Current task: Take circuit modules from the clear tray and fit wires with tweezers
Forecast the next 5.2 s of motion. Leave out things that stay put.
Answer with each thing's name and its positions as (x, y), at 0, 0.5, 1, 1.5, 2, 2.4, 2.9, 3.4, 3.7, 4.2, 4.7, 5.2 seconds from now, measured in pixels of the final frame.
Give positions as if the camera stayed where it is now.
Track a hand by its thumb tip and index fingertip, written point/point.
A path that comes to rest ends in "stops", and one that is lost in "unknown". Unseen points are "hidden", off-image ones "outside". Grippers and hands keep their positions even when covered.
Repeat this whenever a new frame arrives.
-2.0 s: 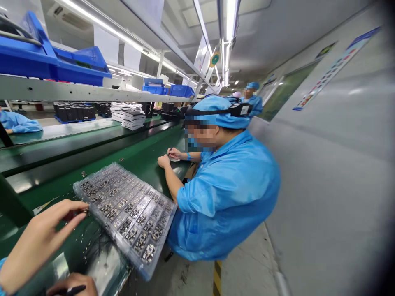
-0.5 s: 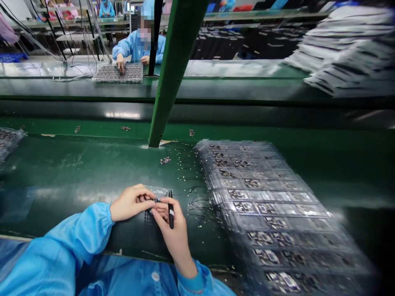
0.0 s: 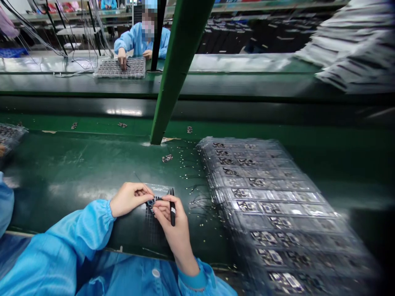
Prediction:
black tweezers: (172, 208) (173, 207) (175, 207) (175, 208) (177, 210) (189, 215) (193, 237) (189, 234) (188, 235) (192, 231) stops
small black circuit module: (152, 202) (154, 206) (155, 206) (154, 210) (154, 208) (152, 211) (155, 231) stops
left hand: (152, 196)/(153, 198) (153, 200)/(156, 202) (154, 200)/(155, 202) (154, 202)/(155, 204) (155, 201)/(151, 205) (155, 202)/(150, 205) (159, 224)/(155, 227) (157, 221)/(155, 227) (157, 221)/(156, 226) (160, 222)/(156, 223) stops
right hand: (155, 207)/(162, 200) (157, 206)/(163, 200) (159, 205)/(165, 200) (160, 204)/(165, 200) (160, 204)/(166, 200) (190, 210)/(179, 201) (178, 228)/(177, 230) (173, 226)/(178, 233) (173, 226)/(177, 234) (179, 222)/(182, 229) (176, 222)/(181, 229) (176, 222)/(181, 228)

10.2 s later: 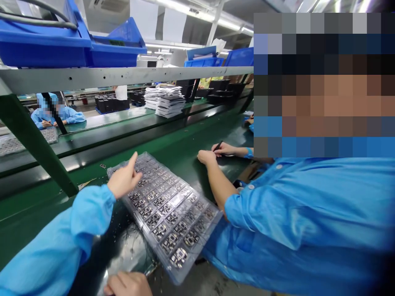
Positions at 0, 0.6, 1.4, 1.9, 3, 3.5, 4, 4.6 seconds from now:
black tweezers: hidden outside (218, 288) hidden (113, 277) (107, 287) (107, 283) (106, 278)
left hand: (139, 175)/(136, 153) (132, 190)/(137, 180) (102, 255)/(104, 260) (248, 202)/(249, 207) unknown
right hand: (103, 283)/(111, 291) (117, 291)/(118, 295) (213, 279)/(224, 295) unknown

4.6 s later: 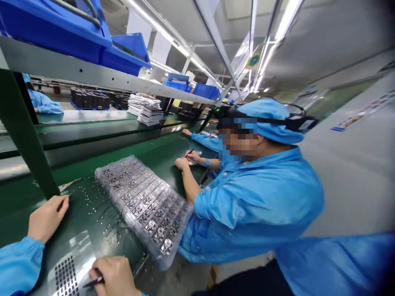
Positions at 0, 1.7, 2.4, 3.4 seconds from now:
black tweezers: (94, 283) (83, 262) (99, 260) (96, 266)
small black circuit module: hidden (61, 263) (127, 181) (127, 188)
left hand: (68, 201)/(68, 200) (53, 262)/(53, 263) (128, 179)/(126, 182) (124, 189)/(125, 189)
right hand: (92, 276)/(93, 273) (66, 268)/(62, 257) (96, 255)/(76, 279) (90, 269)/(74, 267)

